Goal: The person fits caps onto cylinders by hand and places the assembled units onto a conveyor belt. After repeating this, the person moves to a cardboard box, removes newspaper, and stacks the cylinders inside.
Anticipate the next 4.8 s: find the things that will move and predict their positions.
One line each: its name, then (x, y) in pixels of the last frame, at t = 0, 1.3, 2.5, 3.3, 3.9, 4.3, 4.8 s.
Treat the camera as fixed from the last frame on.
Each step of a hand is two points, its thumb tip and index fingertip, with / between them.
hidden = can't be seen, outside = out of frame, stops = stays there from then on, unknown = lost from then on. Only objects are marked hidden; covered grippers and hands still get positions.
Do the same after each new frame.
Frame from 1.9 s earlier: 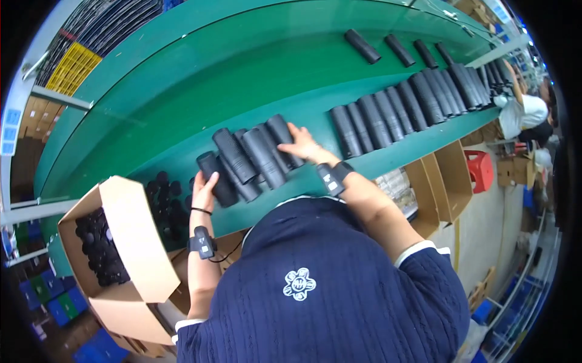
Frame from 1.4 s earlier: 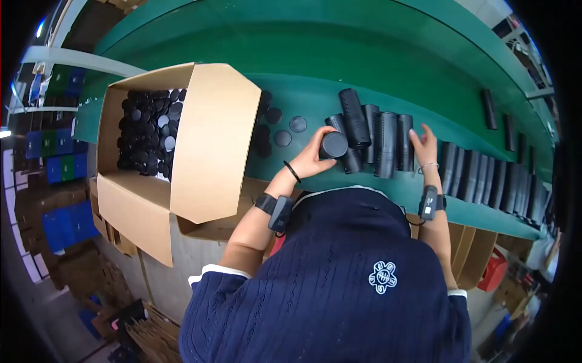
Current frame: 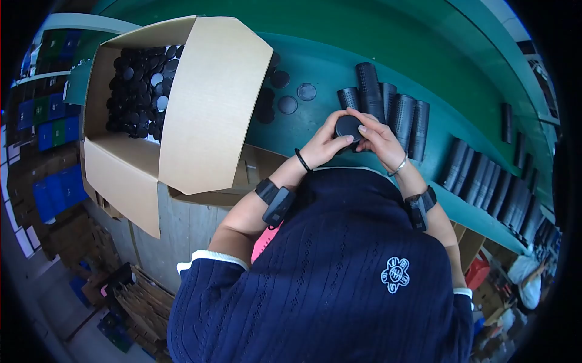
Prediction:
black cylinder: (347, 132) (352, 127) (327, 137) (291, 146) (333, 135) (343, 128) (340, 134)
round black cap: (306, 92) (306, 92) (306, 92) (316, 102) (381, 111) (384, 118) (360, 128)
left hand: (354, 139)/(350, 114) (362, 142)/(352, 114) (342, 150)/(323, 129) (300, 141)/(298, 115) (347, 146)/(345, 112) (351, 143)/(349, 109) (361, 151)/(356, 113)
right hand: (360, 129)/(350, 112) (365, 139)/(358, 111) (350, 113)/(342, 101) (318, 91)/(312, 89) (396, 122)/(369, 97) (395, 126)/(380, 99) (363, 143)/(355, 116)

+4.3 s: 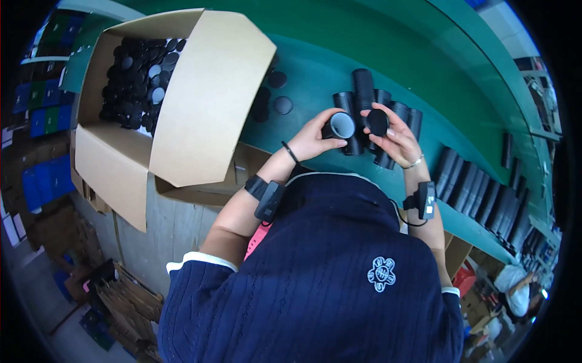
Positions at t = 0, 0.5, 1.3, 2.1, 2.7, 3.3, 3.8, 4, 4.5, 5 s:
round black cap: (377, 122) (351, 131) (351, 132) (352, 132) (351, 132) (349, 132) (349, 132) (349, 132) (349, 133) (341, 142)
left hand: (344, 145)/(344, 112) (354, 152)/(351, 116) (357, 143)/(353, 120) (358, 147)/(353, 121) (358, 147)/(353, 123) (356, 146)/(352, 123) (356, 147)/(352, 123) (354, 145)/(351, 123) (357, 145)/(353, 124) (347, 146)/(344, 115)
right hand: (388, 129)/(375, 103) (356, 145)/(350, 118) (355, 148)/(353, 122) (358, 147)/(352, 120) (358, 149)/(350, 123) (356, 149)/(349, 123) (356, 148)/(348, 124) (355, 147)/(346, 122) (356, 148)/(349, 123) (347, 133)/(341, 122)

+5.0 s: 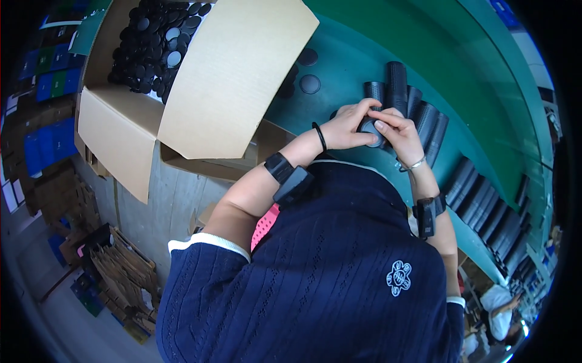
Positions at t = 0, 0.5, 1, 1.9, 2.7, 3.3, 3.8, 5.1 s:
black cylinder: (362, 128) (356, 123) (395, 123) (516, 244) hidden hidden hidden hidden
black cylinder: (396, 88) (396, 88) (396, 88) (396, 88) (418, 116) (365, 129) (370, 127) (352, 116)
round black cap: (371, 132) (355, 123) hidden hidden hidden hidden hidden hidden
left hand: (375, 138)/(377, 105) (369, 136)/(364, 100) (384, 75)/(405, 81) (385, 77)/(383, 77) (418, 135)/(430, 98) (370, 144)/(371, 108) (376, 144)/(371, 110) (360, 107)/(364, 92)
right hand: (378, 125)/(373, 112) (361, 118)/(356, 112) (391, 155)/(411, 112) (514, 248)/(519, 253) (436, 150)/(432, 143) (377, 121)/(370, 114) (385, 114)/(379, 109) (376, 102)/(370, 98)

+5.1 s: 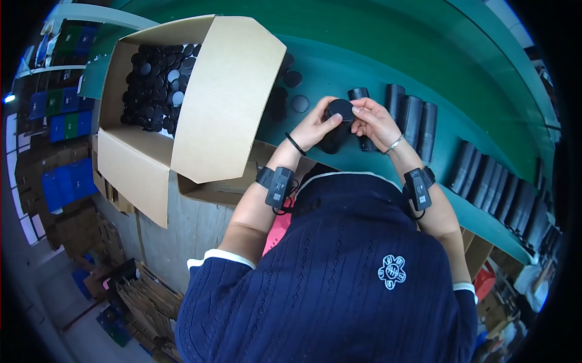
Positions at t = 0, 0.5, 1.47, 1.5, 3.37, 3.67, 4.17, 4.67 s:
black cylinder: (336, 125) (331, 125) (508, 199) (508, 199) hidden hidden hidden hidden
black cylinder: (363, 120) (363, 120) (358, 117) (355, 116) (373, 128) (377, 130) (376, 132) (373, 127)
left hand: (341, 115)/(344, 101) (324, 95)/(338, 97) (351, 92)/(341, 84) (350, 92)/(336, 85) (368, 122)/(368, 102) (376, 124)/(378, 108) (373, 127)/(374, 108) (371, 125)/(369, 104)
right hand: (356, 108)/(350, 105) (354, 107)/(352, 105) (489, 207)/(508, 207) (489, 204)/(507, 204) (377, 115)/(370, 103) (382, 117)/(374, 103) (379, 113)/(372, 108) (377, 113)/(369, 103)

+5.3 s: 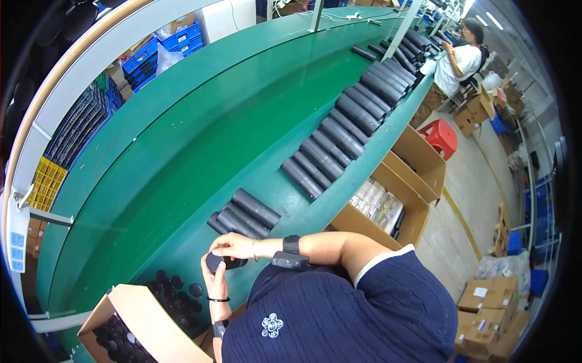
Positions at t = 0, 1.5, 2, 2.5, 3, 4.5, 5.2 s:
black cylinder: (225, 261) (208, 265) (213, 265) (211, 266) (218, 245) (242, 137) (242, 137)
black cylinder: (221, 225) (221, 225) (221, 225) (221, 225) (221, 225) (223, 239) (216, 264)
left hand: (223, 264)/(212, 252) (225, 263)/(203, 252) (229, 260)/(206, 255) (226, 265)/(209, 255) (185, 253)/(197, 237) (237, 244)/(216, 230) (220, 263)/(206, 254)
right hand: (215, 252)/(209, 252) (220, 251)/(211, 247) (222, 266)/(208, 252) (219, 257)/(209, 253) (239, 258)/(217, 225) (228, 219)/(222, 221) (212, 255)/(209, 256)

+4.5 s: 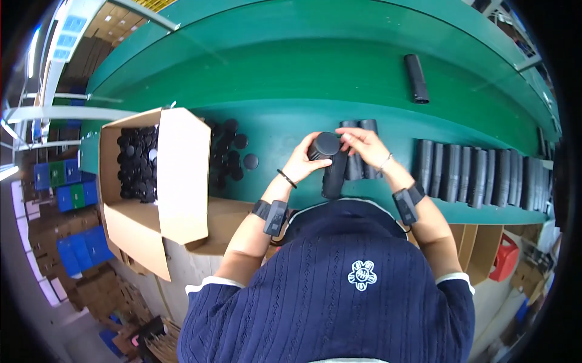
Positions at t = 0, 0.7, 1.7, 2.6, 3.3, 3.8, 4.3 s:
black cylinder: (324, 148) (299, 163) (364, 111) (369, 87) stops
black cylinder: (335, 172) (335, 172) (332, 164) (262, 192) (249, 187) (286, 176) (307, 171)
round black cap: hidden hidden hidden hidden hidden (333, 150) (324, 168)
left hand: (331, 164)/(324, 134) (300, 163)/(295, 144) (342, 151)/(322, 124) (282, 194)/(267, 171) (261, 174)/(255, 162) (305, 180)/(299, 152) (322, 183)/(316, 153)
right hand: (345, 137)/(337, 132) (301, 152)/(297, 149) (368, 123)/(382, 104) (279, 143)/(273, 140) (282, 131)/(280, 124) (345, 145)/(325, 134) (327, 185)/(316, 154)

